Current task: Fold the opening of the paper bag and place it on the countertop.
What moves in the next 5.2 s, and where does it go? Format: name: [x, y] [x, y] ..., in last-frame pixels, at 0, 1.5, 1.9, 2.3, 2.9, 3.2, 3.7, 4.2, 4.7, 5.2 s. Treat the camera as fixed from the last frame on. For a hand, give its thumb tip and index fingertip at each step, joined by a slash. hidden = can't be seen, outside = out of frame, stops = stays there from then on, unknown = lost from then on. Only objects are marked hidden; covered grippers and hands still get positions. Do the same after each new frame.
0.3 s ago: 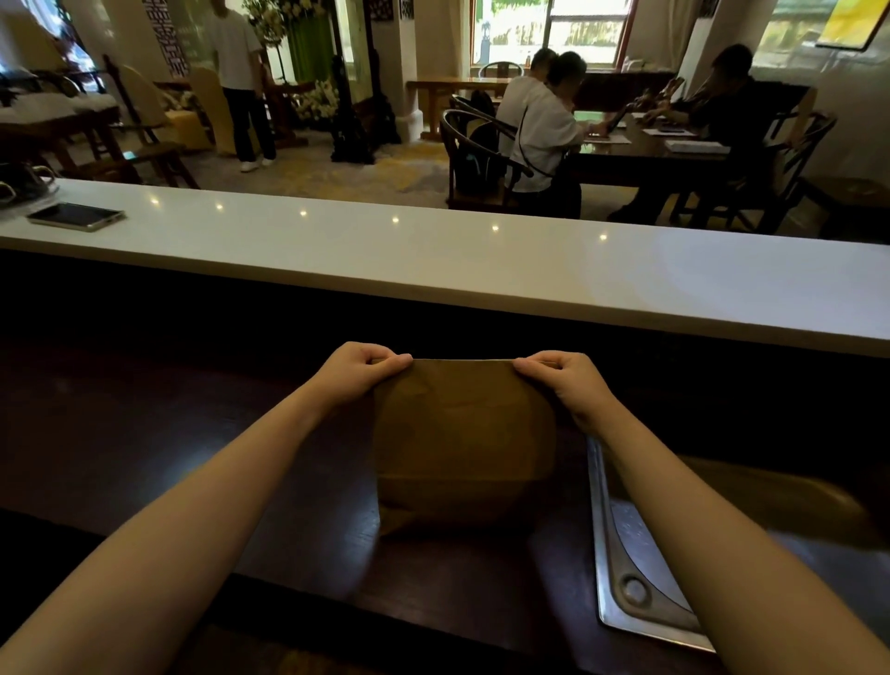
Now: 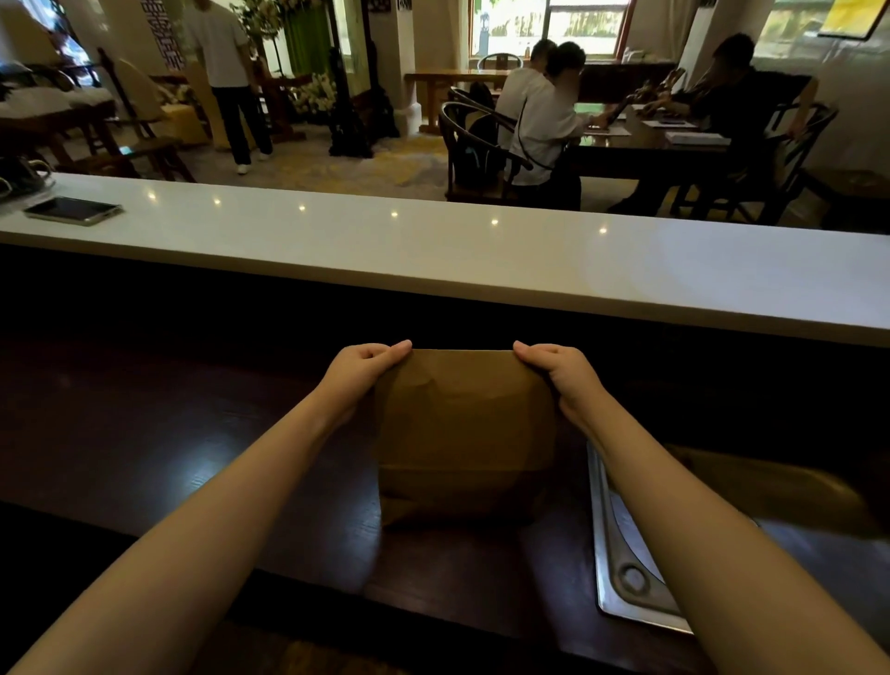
brown paper bag: [464, 434] [461, 406] [451, 417] [449, 421] [447, 422] [446, 422] [446, 421] [442, 417] stops
left hand: [412, 346]/[411, 370] [432, 326]/[432, 327] [415, 342]/[415, 344] [416, 343]/[416, 347] [445, 338]/[442, 343] [460, 341]/[457, 342] [463, 338]/[466, 337] [463, 340]/[460, 345] [438, 345]/[427, 356] [396, 339]/[399, 344]
right hand: [512, 345]/[512, 369] [528, 333]/[522, 323] [513, 352]/[509, 347] [506, 343]/[504, 352] [504, 339]/[501, 362] [508, 340]/[509, 359] [480, 348]/[483, 349] [481, 343]/[483, 352] [513, 339]/[520, 372] [515, 336]/[517, 371]

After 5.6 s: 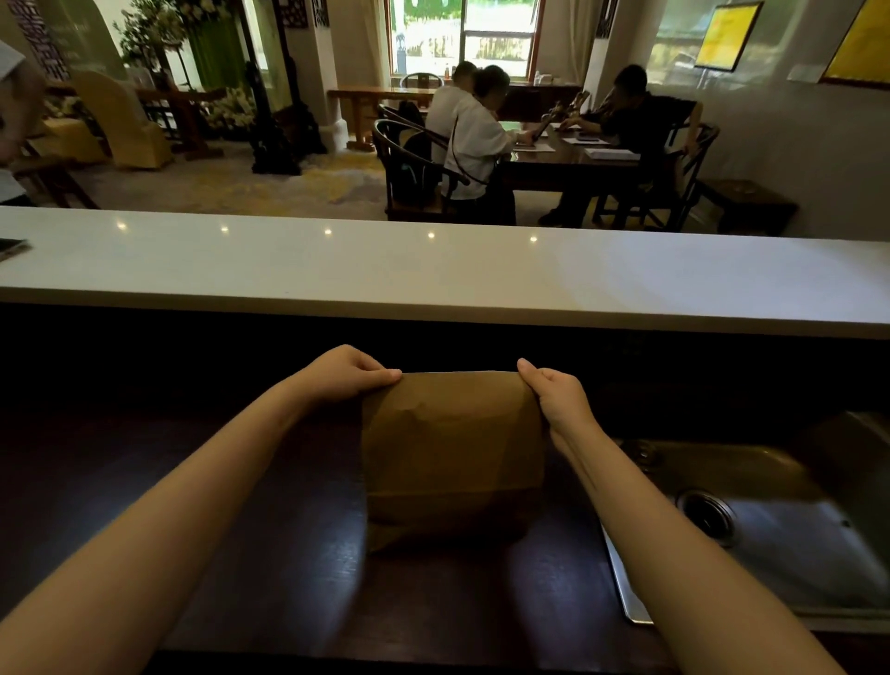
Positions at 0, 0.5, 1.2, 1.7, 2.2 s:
brown paper bag: [453, 458] [454, 460] [527, 222] [519, 191] [514, 200]
left hand: [401, 372]/[399, 388] [468, 371]/[464, 371] [551, 59]/[547, 74] [539, 80]/[534, 91] [534, 91]/[530, 100]
right hand: [518, 362]/[521, 394] [522, 362]/[518, 396] [632, 44]/[605, 80] [597, 73]/[578, 104] [589, 91]/[573, 117]

